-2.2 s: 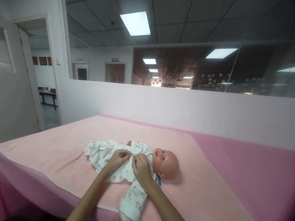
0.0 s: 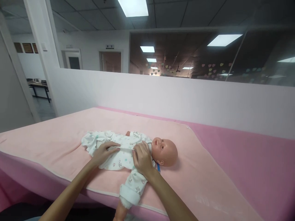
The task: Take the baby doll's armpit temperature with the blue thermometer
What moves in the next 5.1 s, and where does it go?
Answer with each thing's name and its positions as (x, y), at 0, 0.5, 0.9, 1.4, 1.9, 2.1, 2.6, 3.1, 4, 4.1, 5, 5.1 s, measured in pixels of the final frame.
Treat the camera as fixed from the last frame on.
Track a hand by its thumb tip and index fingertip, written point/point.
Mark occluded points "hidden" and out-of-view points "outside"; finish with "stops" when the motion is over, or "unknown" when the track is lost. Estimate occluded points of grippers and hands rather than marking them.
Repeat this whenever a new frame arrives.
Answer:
blue-tipped thermometer: (159, 169) (158, 169) (161, 179) hidden hidden hidden hidden hidden hidden hidden (66, 36) hidden
left hand: (119, 148)/(121, 146) (128, 135)/(130, 131) (144, 138)/(141, 143) (140, 132)/(141, 137) (139, 126)/(139, 126) (143, 132)/(140, 135) (141, 133)/(137, 138) stops
right hand: (135, 150)/(133, 152) (156, 170)/(155, 171) (173, 190)/(170, 194) (144, 135)/(144, 138) (146, 146)/(146, 151) (148, 151)/(148, 154) (170, 138)/(163, 142) (171, 139)/(165, 142) (173, 137)/(169, 139) stops

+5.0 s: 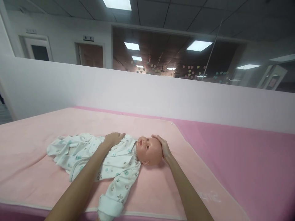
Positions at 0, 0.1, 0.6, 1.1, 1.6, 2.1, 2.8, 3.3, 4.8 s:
blue-tipped thermometer: (0, 0) hidden hidden hidden hidden hidden hidden hidden (138, 135)
left hand: (125, 133)/(121, 139) (125, 133)/(120, 139) (125, 133)/(120, 139) (125, 133)/(120, 139) (125, 133)/(120, 139) (125, 133)/(120, 139) (125, 133)/(120, 139) (125, 133)/(121, 139) (129, 140)/(130, 144)
right hand: (157, 135)/(153, 136) (158, 134)/(154, 134) (158, 134)/(154, 134) (156, 135)/(154, 133) (156, 135)/(152, 136) (155, 136)/(151, 136) (157, 135)/(154, 135) (156, 136)/(153, 137) (146, 129)/(148, 135)

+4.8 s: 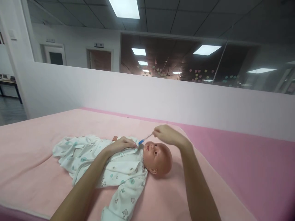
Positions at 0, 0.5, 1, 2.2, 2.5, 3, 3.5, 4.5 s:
blue-tipped thermometer: (145, 139) (142, 133) (129, 138) (166, 198) (157, 188) hidden hidden hidden
left hand: (136, 145)/(136, 149) (130, 135)/(133, 131) (115, 132)/(117, 134) (140, 147)/(143, 145) (140, 149)/(143, 148) (138, 151)/(142, 149) (137, 149)/(140, 146) (134, 154)/(138, 149)
right hand: (155, 134)/(157, 141) (157, 129)/(155, 135) (147, 143)/(147, 149) (179, 214)/(175, 208) (164, 205)/(162, 210) (138, 166)/(135, 161) (139, 150)/(137, 151) (136, 152)/(137, 153)

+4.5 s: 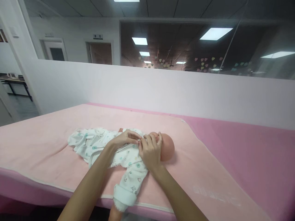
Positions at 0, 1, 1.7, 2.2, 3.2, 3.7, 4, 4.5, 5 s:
left hand: (139, 143)/(142, 138) (135, 144)/(142, 136) (136, 139)/(143, 135) (137, 139)/(143, 132) unknown
right hand: (141, 141)/(141, 142) (139, 141)/(137, 140) (134, 149)/(130, 152) (134, 150)/(131, 153) (127, 144)/(126, 145) (129, 143)/(129, 145) stops

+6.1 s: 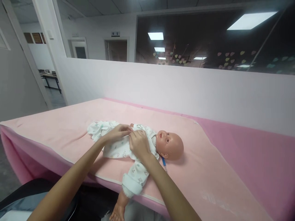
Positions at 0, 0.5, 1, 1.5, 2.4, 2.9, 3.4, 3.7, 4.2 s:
left hand: (132, 131)/(134, 131) (124, 140)/(126, 138) (123, 140)/(126, 136) (123, 138)/(127, 137) (122, 138)/(123, 138) (122, 138)/(123, 138) (123, 137)/(123, 138) (122, 137)/(123, 136) (123, 141)/(126, 139)

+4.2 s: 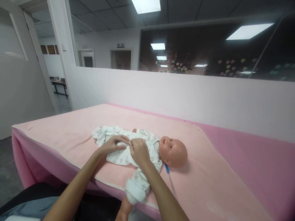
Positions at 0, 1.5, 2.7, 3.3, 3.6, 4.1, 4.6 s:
blue-tipped thermometer: (169, 174) hidden (177, 132) (183, 134) (177, 142) (181, 135) (185, 154)
left hand: (127, 147)/(130, 144) (153, 135)/(156, 133) (155, 140)/(156, 143) (155, 140)/(156, 142) (155, 140)/(156, 142) (155, 140)/(156, 143) (152, 143)/(154, 145)

